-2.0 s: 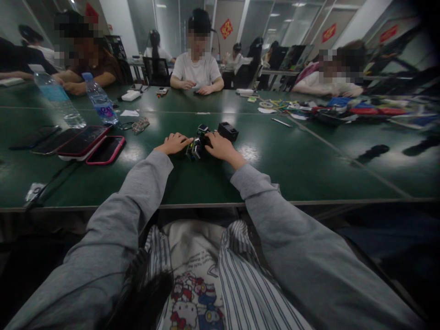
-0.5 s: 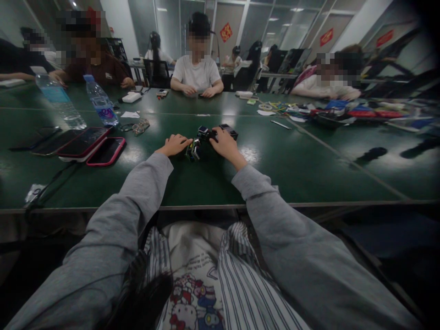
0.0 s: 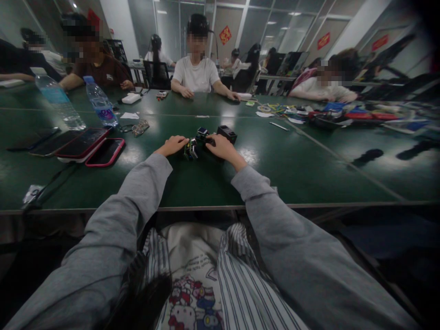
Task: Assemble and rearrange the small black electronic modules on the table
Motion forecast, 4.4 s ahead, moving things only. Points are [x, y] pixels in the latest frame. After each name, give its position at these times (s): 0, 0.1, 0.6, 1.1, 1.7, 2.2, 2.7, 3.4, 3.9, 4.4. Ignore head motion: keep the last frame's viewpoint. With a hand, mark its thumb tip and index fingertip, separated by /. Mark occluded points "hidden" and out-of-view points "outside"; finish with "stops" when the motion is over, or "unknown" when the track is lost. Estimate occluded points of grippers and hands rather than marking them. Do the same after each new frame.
open black plastic case: [210, 144] [211, 144] [212, 147] [214, 150] [208, 151] stops
right hand: [207, 144]/[206, 138] [208, 141]/[208, 137] [208, 151]/[206, 139] [218, 137]/[211, 136] [206, 154]/[203, 140] [204, 154]/[200, 142] [212, 131]/[209, 126] [210, 137]/[210, 136] [208, 139]/[208, 142] [209, 140]/[209, 138]

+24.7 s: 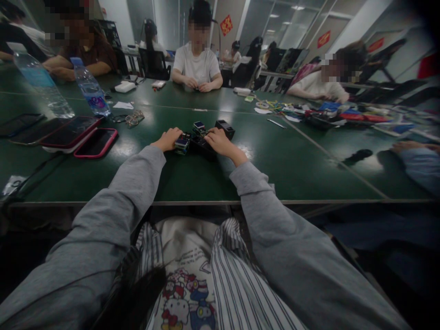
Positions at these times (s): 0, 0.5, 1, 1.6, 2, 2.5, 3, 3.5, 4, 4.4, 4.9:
small black module stack with silver-rimmed top: [199, 127] [199, 127] [200, 129] [204, 131] [206, 133] [210, 136] [210, 137] [210, 135] [209, 136] hidden hidden
right hand: [205, 136]/[203, 139] [204, 136]/[203, 140] [205, 135]/[204, 137] [205, 136]/[206, 137] [206, 136]/[209, 138] [211, 128]/[212, 135] [226, 119]/[223, 123] [208, 133]/[207, 132] [205, 137]/[205, 134] stops

